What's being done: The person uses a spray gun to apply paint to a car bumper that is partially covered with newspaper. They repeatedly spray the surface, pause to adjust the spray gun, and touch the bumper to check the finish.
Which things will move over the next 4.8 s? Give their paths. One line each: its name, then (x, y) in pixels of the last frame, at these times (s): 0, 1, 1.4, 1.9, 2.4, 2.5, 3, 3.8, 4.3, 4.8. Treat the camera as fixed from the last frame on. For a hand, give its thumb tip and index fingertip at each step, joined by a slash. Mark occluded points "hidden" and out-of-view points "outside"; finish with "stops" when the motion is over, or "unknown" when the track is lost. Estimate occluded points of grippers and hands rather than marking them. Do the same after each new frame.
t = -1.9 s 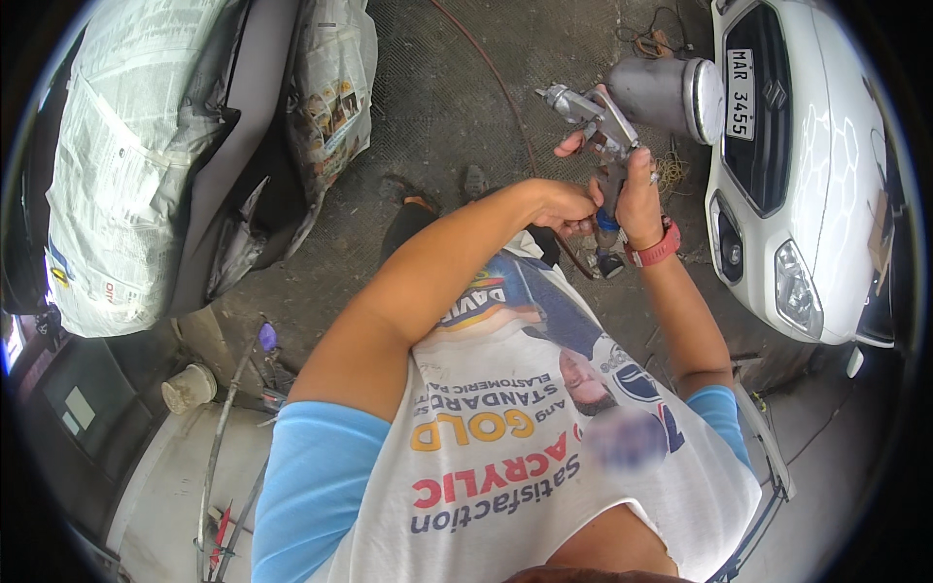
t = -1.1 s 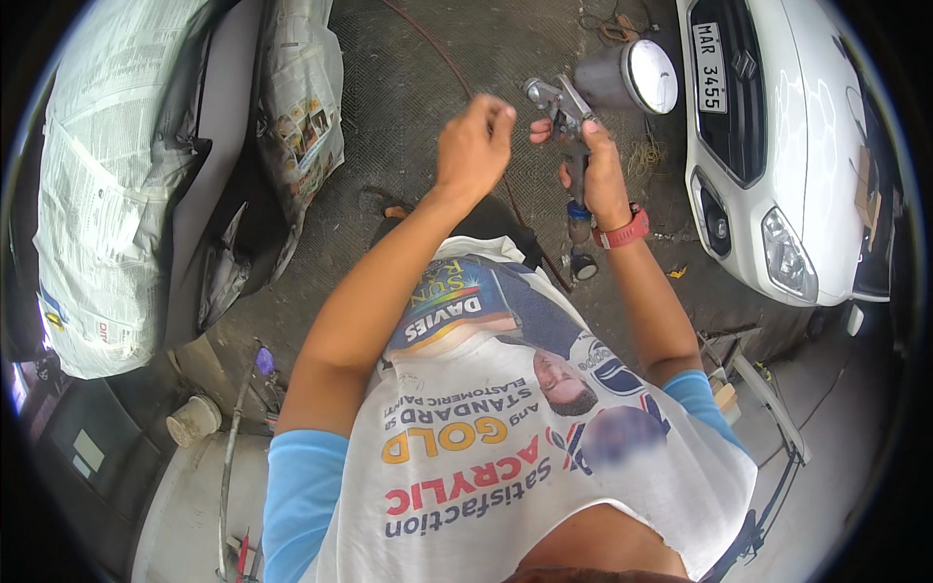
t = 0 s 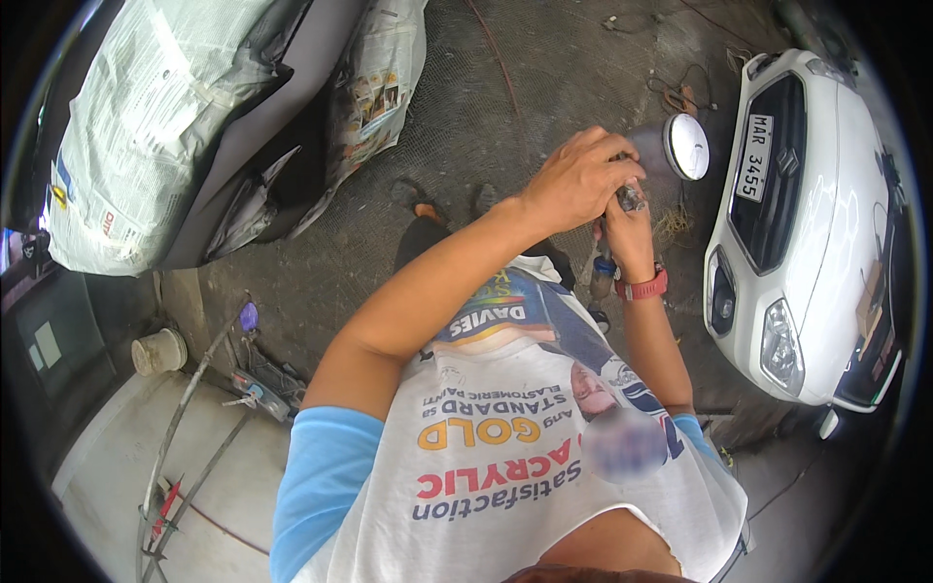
metal spray gun with paint cup: (636, 163) (555, 92) (521, 90) (340, 117) (301, 131) (293, 136) (341, 106) (283, 136) (334, 108) (383, 128)
red air hose: (501, 66) (481, 81) (458, 70) (387, 63) (351, 66) (342, 66) (363, 73) (332, 67) (371, 71) (466, 79)
left hand: (629, 181)/(633, 167) (572, 187)/(578, 186) (560, 193)/(563, 189) (433, 174)/(441, 167) (388, 183)/(394, 172) (381, 187)/(387, 176) (415, 169)/(425, 161) (367, 184)/(374, 171) (419, 186)/(429, 174) (404, 319)/(400, 320)
right hand: (606, 181)/(600, 184) (563, 79)/(544, 107) (526, 83)/(511, 112) (322, 106)/(346, 126) (274, 125)/(304, 137) (268, 124)/(298, 148) (315, 97)/(341, 122) (256, 124)/(287, 150) (326, 99)/(343, 119) (391, 132)/(372, 126)

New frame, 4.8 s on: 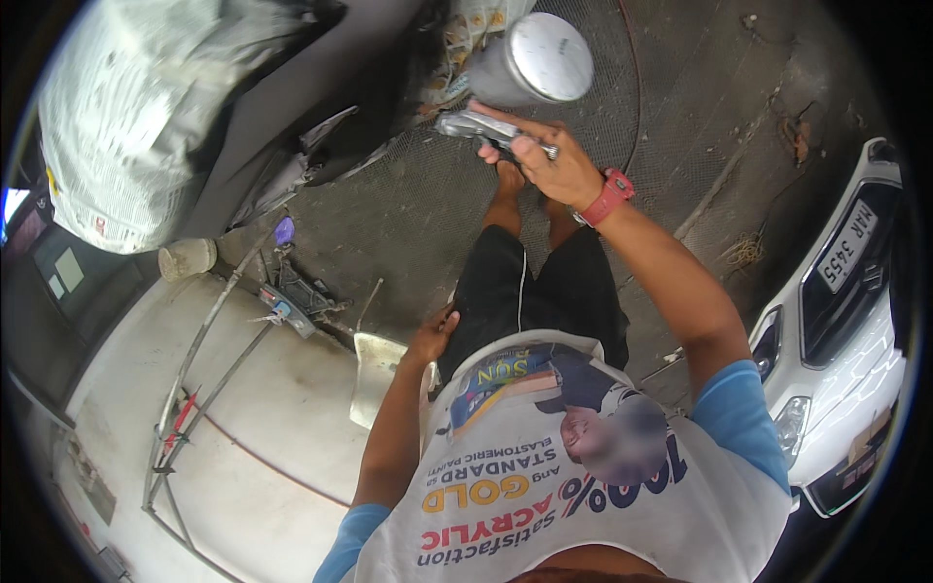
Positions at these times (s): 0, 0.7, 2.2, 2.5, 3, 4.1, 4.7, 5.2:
metal spray gun with paint cup: (493, 122) (504, 105) (439, 81) (462, 69) (466, 119) (520, 162) (417, 243) (471, 207)
red air hose: (637, 90) (641, 88) (631, 81) (623, 78) (630, 95) (613, 184) (507, 235) (440, 269)
left hand: (460, 312)/(454, 302) (506, 338)/(478, 308) (512, 338)/(484, 309) (512, 338)/(485, 309) (508, 339)/(481, 310) (529, 240)/(537, 230) (439, 277)/(450, 266) (391, 323)/(382, 302)
right hand: (507, 138)/(473, 109) (513, 124)/(484, 93) (450, 88)/(428, 94) (474, 75)/(446, 71) (479, 127)/(454, 114) (523, 183)/(511, 156) (418, 253)/(417, 222) (476, 219)/(467, 200)

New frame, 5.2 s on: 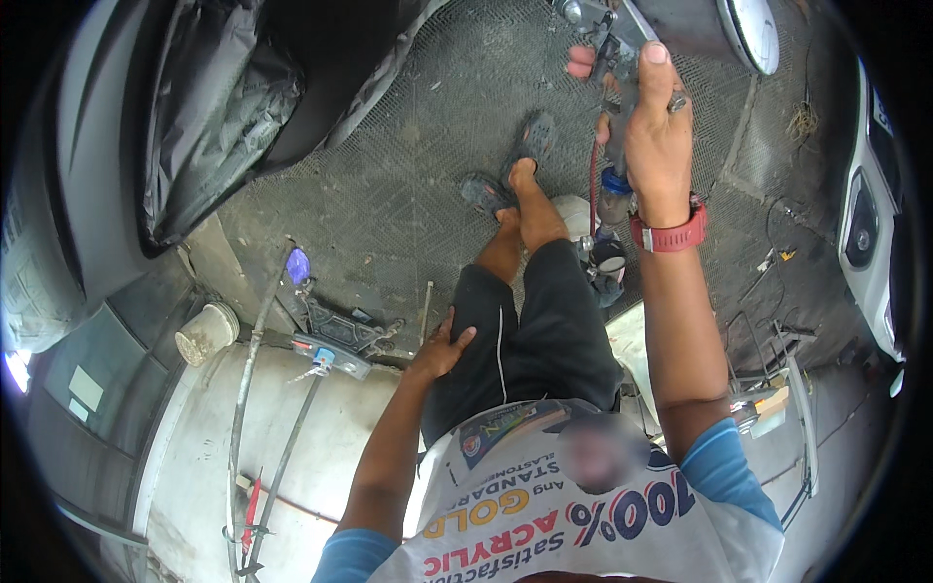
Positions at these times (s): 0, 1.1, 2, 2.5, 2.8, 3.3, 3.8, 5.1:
metal spray gun with paint cup: (624, 36) (527, 59) (608, 111) (538, 135) (459, 152) (459, 156) (460, 155) (466, 150)
red air hose: (593, 182) (477, 171) (534, 81) (478, 95) (443, 264) hidden hidden hidden
left hand: (476, 332)/(450, 306) (424, 199)/(422, 176) (501, 116)/(548, 117) (471, 73)/(453, 31) (421, 46)/(404, 12) (450, 40)/outside (424, 36)/outside (404, 26)/outside
right hand: (656, 40)/(597, 41) (548, 64)/(514, 43) (638, 132)/(603, 81) (560, 159)/(525, 102) (475, 180)/(449, 120) (473, 182)/(447, 124) (475, 177)/(448, 126) (479, 176)/(450, 120)

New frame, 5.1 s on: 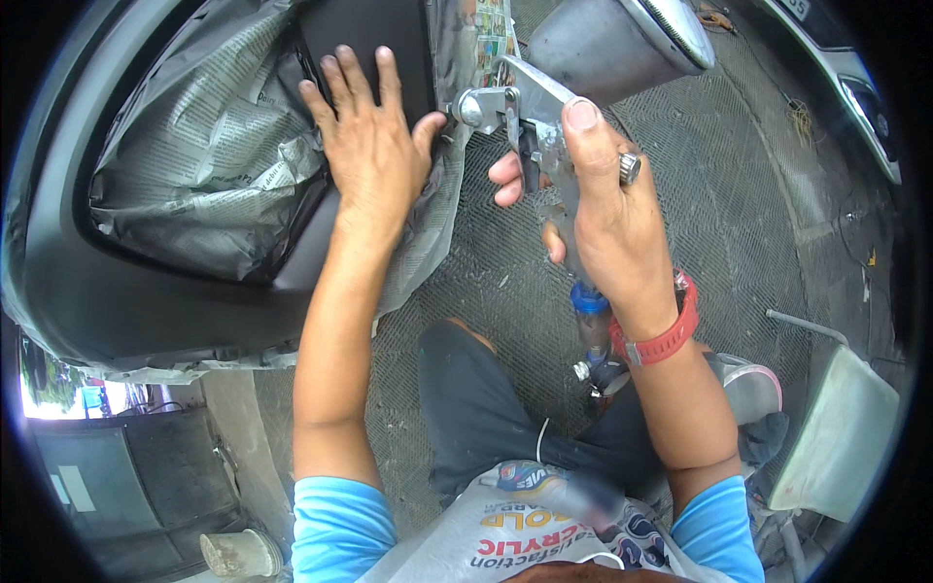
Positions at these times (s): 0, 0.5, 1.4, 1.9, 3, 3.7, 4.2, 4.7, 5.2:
metal spray gun with paint cup: (545, 114) (540, 121) (535, 146) (423, 245) (432, 224) (406, 367) (534, 135) (498, 275) (599, 10)
red air hose: hidden hidden (561, 359) (568, 214) (501, 439) (609, 183) (676, 145) (673, 103) outside
left hand: (441, 121)/(395, 57) (454, 137)/(411, 75) (481, 192)/(458, 131) (440, 306)/(401, 253) (329, 343)/(283, 361) (342, 333)/(301, 349) (418, 302)/(346, 317) (474, 349)/(404, 314) outside/(500, 569)
right hand: (577, 94)/(510, 111) (573, 101)/(506, 131) (554, 125)/(511, 152) (437, 234)/(410, 243) (459, 240)/(416, 193) (419, 376)/(394, 350) (544, 134)/(513, 132) (504, 296)/(489, 283) (614, 5)/(564, 20)

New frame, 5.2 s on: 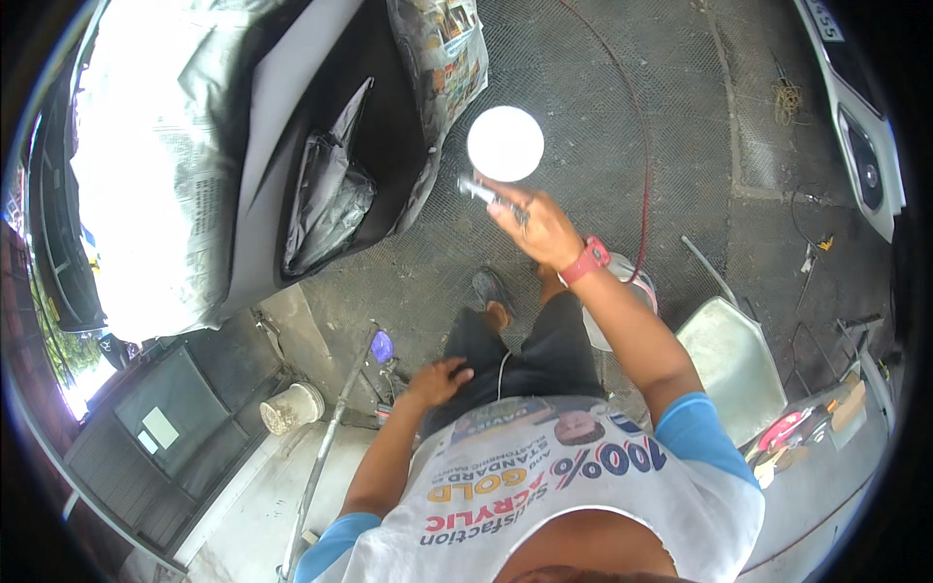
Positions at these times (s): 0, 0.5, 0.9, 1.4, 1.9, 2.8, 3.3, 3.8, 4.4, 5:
metal spray gun with paint cup: (493, 189) (570, 83) outside hidden hidden hidden hidden hidden hidden hidden
red air hose: (644, 138) outside (690, 188) (741, 143) (800, 137) (863, 149) (861, 142) (846, 145) (854, 166) (853, 193)
left hand: (472, 375)/(464, 360) (594, 240)/(594, 209) (690, 124)/(696, 131) (783, 63)/(788, 107) (809, 81)/(812, 96) (853, 115)/(857, 117) unknown
right hand: (490, 210)/(480, 182) (584, 107)/(553, 64) outside unknown

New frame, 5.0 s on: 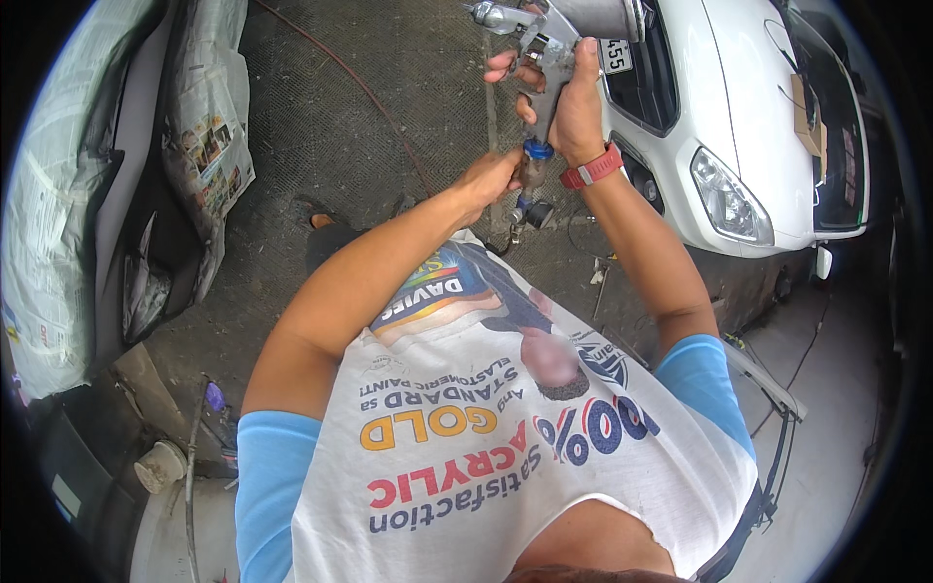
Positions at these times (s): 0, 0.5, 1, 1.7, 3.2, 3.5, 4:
metal spray gun with paint cup: (548, 41) (528, 41) (514, 53) (323, 116) (101, 223) (98, 226) (103, 237)
red air hose: (493, 248) (370, 96) (306, 89) (236, 88) (102, 204) hidden hidden
left hand: (521, 148)/(520, 183) (519, 132)/(528, 145) (516, 159)/(504, 155) (313, 302)/(316, 307) (159, 249)/(135, 231) (164, 209)/(140, 186) (149, 287)/(119, 282)
right hand: (597, 38)/(522, 19) (571, 35)/(505, 30) (558, 42)/(489, 32) (325, 118)/(320, 126) (92, 233)/(107, 211) (88, 234)/(103, 214) (96, 246)/(106, 228)

